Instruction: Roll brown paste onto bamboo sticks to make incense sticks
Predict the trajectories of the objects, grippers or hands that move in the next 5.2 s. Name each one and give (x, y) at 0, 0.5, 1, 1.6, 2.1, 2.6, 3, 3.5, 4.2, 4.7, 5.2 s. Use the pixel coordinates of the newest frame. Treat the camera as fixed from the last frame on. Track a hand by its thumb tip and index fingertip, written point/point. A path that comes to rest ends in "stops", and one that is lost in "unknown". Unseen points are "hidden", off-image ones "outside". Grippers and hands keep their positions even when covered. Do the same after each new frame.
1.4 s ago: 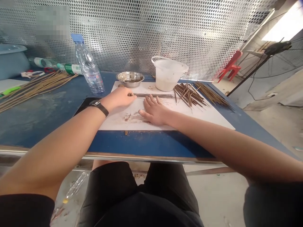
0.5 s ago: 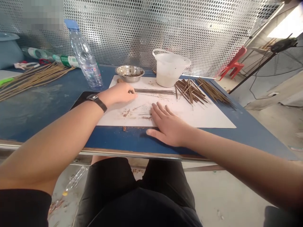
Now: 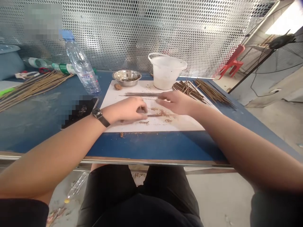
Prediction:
paste-coated bamboo stick: (155, 115) (135, 113) (137, 116) (136, 110) (131, 118) (133, 119) (134, 120) (135, 119) (137, 116) (140, 110) (141, 115)
left hand: (149, 117)/(146, 114) (133, 115)/(129, 108) (147, 139)/(140, 112) (148, 124)/(138, 102) (145, 144)/(136, 115) (152, 122)/(140, 102) (150, 151)/(138, 119) (154, 118)/(141, 101) (145, 140)/(135, 116) (149, 128)/(139, 107) (150, 137)/(140, 115)
right hand: (156, 101)/(157, 102) (164, 102)/(163, 105) (160, 104)/(160, 105) (160, 105)/(160, 107) (159, 106)/(160, 107) (163, 99)/(163, 102) (160, 103)/(160, 106) stops

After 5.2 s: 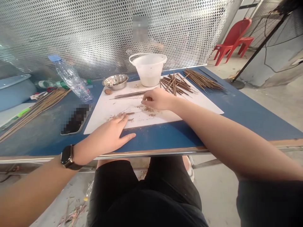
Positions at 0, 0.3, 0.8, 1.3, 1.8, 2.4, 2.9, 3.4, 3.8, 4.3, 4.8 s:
paste-coated bamboo stick: (126, 114) (130, 108) (128, 114) (118, 115) (117, 120) (124, 110) (117, 121) (128, 110) (120, 119) (120, 118) (124, 111)
left hand: (135, 133)/(128, 114) (141, 120)/(130, 103) (138, 136)/(130, 113) (123, 125)/(116, 108) (129, 138)/(118, 116) (136, 115)/(123, 101) (134, 144)/(121, 120) (138, 114)/(128, 101) (135, 133)/(126, 111) (122, 141)/(122, 119) (130, 126)/(125, 106)
right hand: (143, 102)/(145, 104) (144, 100)/(145, 102) (144, 112)/(146, 111) (140, 112)/(139, 115) (137, 111)/(139, 111) (141, 102)/(140, 99) (140, 105)/(140, 104) (137, 101)/(144, 106) (137, 101)/(148, 105) (138, 101)/(148, 105) (140, 98)/(149, 104)

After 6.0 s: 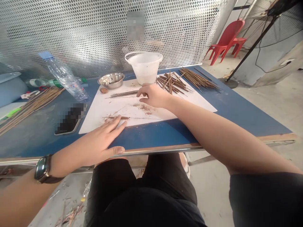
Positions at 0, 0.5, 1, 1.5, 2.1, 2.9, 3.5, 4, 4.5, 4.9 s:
paste-coated bamboo stick: (120, 118) (126, 109) (123, 114) (125, 108) (122, 115) (128, 110) (125, 112) (125, 111) (123, 116) (123, 116)
left hand: (126, 148)/(125, 121) (133, 119)/(128, 104) (132, 133)/(124, 112) (130, 122)/(122, 105) (131, 137)/(124, 116) (137, 126)/(128, 108) (121, 97)/(121, 94) (118, 98)/(118, 101) (123, 95)/(117, 104) (120, 92)/(115, 102)
right hand: (142, 99)/(138, 99) (150, 94)/(138, 94) (150, 98)/(140, 96) (145, 98)/(141, 98) (140, 97)/(143, 94) (141, 98)/(144, 100) (143, 108)/(144, 110) (114, 120)/(121, 106) (106, 137)/(123, 115) (111, 116)/(123, 101)

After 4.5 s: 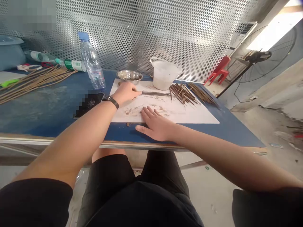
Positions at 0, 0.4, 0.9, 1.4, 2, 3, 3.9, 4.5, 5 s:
paste-coated bamboo stick: (145, 112) (145, 112) (146, 112) (146, 112) hidden (150, 110) (150, 111) (151, 108) (157, 115)
right hand: (133, 127)/(140, 111) (131, 110)/(139, 98) (129, 115)/(141, 103) (136, 127)/(142, 110) (133, 107)/(140, 99) (142, 116)/(146, 104) (141, 118)/(146, 105) (142, 109)/(149, 99) (153, 133)/(156, 114)

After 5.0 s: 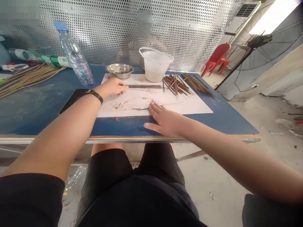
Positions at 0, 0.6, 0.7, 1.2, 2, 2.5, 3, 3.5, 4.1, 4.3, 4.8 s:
paste-coated bamboo stick: (148, 108) (153, 102) (152, 101) (144, 94) (132, 92) (132, 92) (132, 93) (138, 95) (135, 104) (135, 104) (137, 105)
left hand: (130, 89)/(124, 94) (134, 102)/(134, 100) (134, 102)/(135, 100) (131, 98)/(130, 99) (131, 93)/(129, 96) (129, 91)/(126, 95) (126, 93)/(123, 98) (130, 86)/(120, 95) (131, 92)/(123, 96) stops
right hand: (142, 126)/(148, 108) (161, 102)/(162, 98) (164, 101)/(165, 102) (159, 94)/(158, 98) (132, 93)/(134, 96) (134, 92)/(137, 95) (134, 94)/(136, 97) (135, 87)/(140, 98) (123, 118)/(129, 105) (124, 113)/(128, 104) (125, 110)/(132, 101)

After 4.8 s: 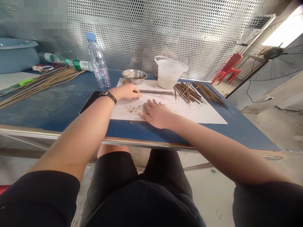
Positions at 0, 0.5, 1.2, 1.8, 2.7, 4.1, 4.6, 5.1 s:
paste-coated bamboo stick: (150, 110) (151, 110) (160, 106) (147, 106) (149, 106) hidden (149, 106) hidden
left hand: (142, 97)/(136, 100) (142, 98)/(138, 100) (142, 98)/(138, 100) (138, 108)/(134, 107) (141, 101)/(139, 101) (133, 86)/(134, 87) (133, 78)/(132, 81) (136, 80)/(133, 82)
right hand: (139, 113)/(144, 106) (148, 119)/(147, 109) (170, 108)/(168, 110) (145, 107)/(148, 103) (140, 114)/(144, 101) (132, 110)/(140, 99) (131, 90)/(135, 84) (130, 104)/(139, 95)

